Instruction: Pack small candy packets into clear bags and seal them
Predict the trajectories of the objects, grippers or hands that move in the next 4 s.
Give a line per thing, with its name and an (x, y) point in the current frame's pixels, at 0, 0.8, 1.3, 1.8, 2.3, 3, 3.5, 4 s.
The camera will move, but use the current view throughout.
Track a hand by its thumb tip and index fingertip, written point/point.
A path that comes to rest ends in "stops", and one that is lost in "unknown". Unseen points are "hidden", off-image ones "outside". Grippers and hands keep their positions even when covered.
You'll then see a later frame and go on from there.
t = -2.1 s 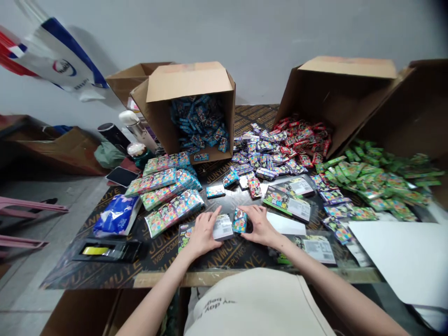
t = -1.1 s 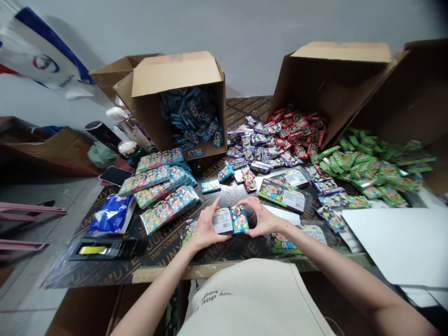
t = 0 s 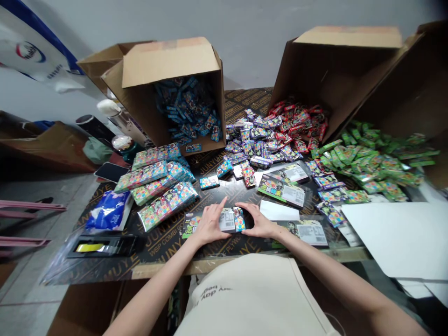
clear bag with green printed card: (209, 223) (204, 220) (202, 229) (203, 231) (202, 233) (202, 229) (205, 227) (199, 231)
stack of red candy packets: (249, 175) (247, 175) (236, 206) (236, 206) (236, 206) (236, 206) (236, 206) (238, 213)
stack of purple candy packets: (238, 172) (238, 172) (239, 172) (237, 181) (232, 208) (235, 225) hidden hidden
left hand: (230, 234)/(227, 199) (227, 223)/(216, 192) (222, 236)/(219, 203) (227, 239)/(221, 205) (229, 206)/(233, 212) (213, 238)/(212, 205) (219, 236)/(207, 201) (224, 236)/(217, 206)
right hand: (243, 234)/(237, 207) (248, 189)/(242, 165) (235, 180)/(238, 169) (243, 187)/(240, 180) (230, 220)/(234, 186) (242, 237)/(230, 213) (232, 238)/(228, 211) (241, 221)/(234, 201)

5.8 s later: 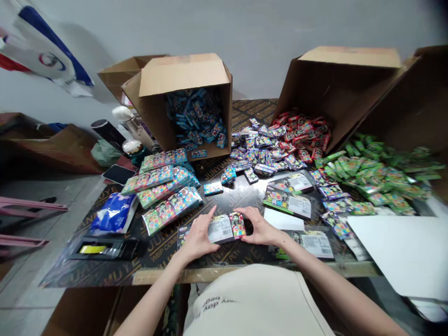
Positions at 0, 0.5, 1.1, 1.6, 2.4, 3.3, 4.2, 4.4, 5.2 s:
clear bag with green printed card: (206, 232) (221, 225) (220, 229) (221, 233) (207, 239) (207, 239) (214, 230) (217, 231) (244, 238)
stack of red candy packets: (237, 225) (259, 215) hidden hidden hidden hidden hidden hidden hidden
stack of green candy packets: hidden hidden hidden (273, 189) (239, 212) (239, 221) (243, 226) (245, 224) hidden
left hand: (217, 244)/(216, 207) (229, 233)/(226, 201) (231, 235)/(232, 212) (251, 223)/(246, 202) (234, 207)/(235, 209) (243, 224)/(246, 214) (220, 244)/(220, 210) (223, 246)/(224, 209) (231, 214)/(238, 215)
right hand: (243, 237)/(235, 211) (252, 236)/(247, 196) (317, 172)/(328, 163) (283, 181)/(280, 184) (246, 220)/(246, 207) (239, 240)/(235, 204) (248, 238)/(241, 210) (252, 241)/(241, 213) (251, 208)/(253, 196)

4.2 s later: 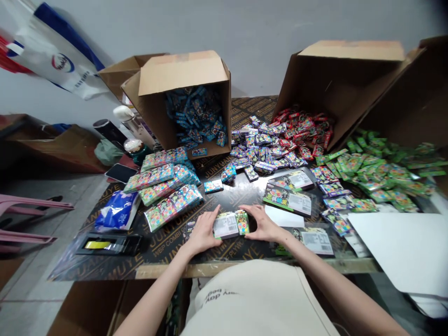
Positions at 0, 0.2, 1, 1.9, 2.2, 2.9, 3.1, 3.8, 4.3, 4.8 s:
clear bag with green printed card: (214, 227) (217, 227) (242, 234) (244, 235) (248, 237) (251, 237) (250, 237) (246, 235) (238, 231) (238, 231)
white label sheet: (285, 217) (285, 217) (285, 217) (285, 217) (285, 217) (285, 217) (285, 217) (277, 222) (272, 208) (260, 205)
left hand: (220, 240)/(220, 207) (222, 242)/(223, 206) (229, 210)/(237, 211) (240, 215)/(237, 211) (239, 216)/(237, 215) (240, 223)/(243, 221) (240, 221)/(243, 222) (231, 215)/(245, 208) (255, 206)/(251, 198) (250, 213)/(242, 195)
right hand: (246, 235)/(241, 207) (250, 237)/(239, 210) (249, 204)/(251, 193) (248, 213)/(246, 208) (251, 217)/(247, 213) (259, 221)/(252, 214) (257, 217)/(252, 216) (284, 216)/(286, 214) (281, 215)/(276, 218) (276, 207)/(278, 190)

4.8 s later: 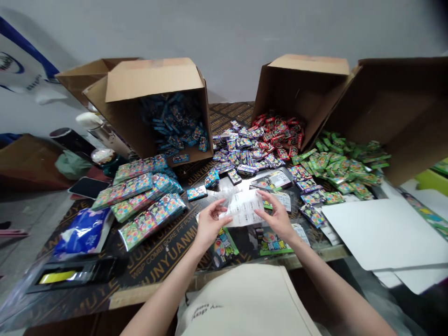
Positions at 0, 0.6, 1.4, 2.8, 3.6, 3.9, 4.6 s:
white label sheet: (243, 208) (246, 211) (242, 207) (253, 228) (253, 226) (256, 222) (261, 219)
clear bag with green printed card: (274, 200) (274, 200) (274, 200) (274, 200) (274, 200) (274, 200) (292, 192)
left hand: (233, 218)/(225, 200) (237, 219)/(218, 191) (233, 213)/(231, 207) (241, 214)/(239, 216) (235, 213)/(236, 216) (236, 208)/(238, 210) (239, 208)/(241, 209)
right hand: (257, 209)/(259, 192) (256, 207)/(253, 200) (251, 215)/(249, 203) (261, 212)/(256, 205) (265, 209)/(261, 203) (269, 205)/(274, 178) (314, 185)/(336, 171)

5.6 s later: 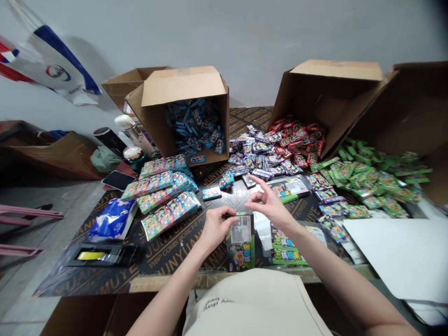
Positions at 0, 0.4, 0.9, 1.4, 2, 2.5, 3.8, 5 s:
clear bag with green printed card: (242, 241) (241, 241) (241, 240) (238, 207) (226, 244) (222, 245) (166, 216) (164, 214)
clear bag with green printed card: (289, 190) (289, 190) (289, 190) (289, 190) (289, 190) (289, 190) (287, 188) (222, 242)
left hand: (237, 217)/(238, 215) (236, 221)/(238, 218) (241, 220)/(240, 212) (218, 221)/(214, 215) (228, 222)/(230, 220) (219, 224)/(222, 220) (187, 213)/(176, 196) unknown
right hand: (247, 205)/(250, 176) (236, 213)/(239, 184) (242, 207)/(250, 182) (263, 203)/(272, 186) (241, 202)/(240, 198) (221, 214)/(224, 218) (263, 195)/(274, 179) (238, 224)/(245, 217)

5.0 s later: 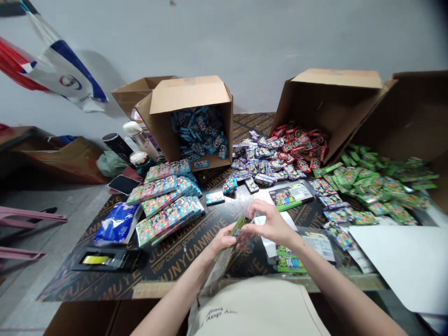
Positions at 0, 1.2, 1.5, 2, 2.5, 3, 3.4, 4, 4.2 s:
clear bag with green printed card: (227, 247) (231, 224) (243, 223) (243, 245) (240, 250) (242, 252) (241, 251) (216, 245) (216, 252)
right hand: (243, 229)/(250, 222) (236, 240)/(232, 232) (245, 219)/(242, 208) (255, 220)/(250, 217) (253, 228)/(249, 225) (249, 228)/(245, 229) (256, 236)/(248, 227) (235, 197)/(237, 183) (231, 184)/(233, 175)

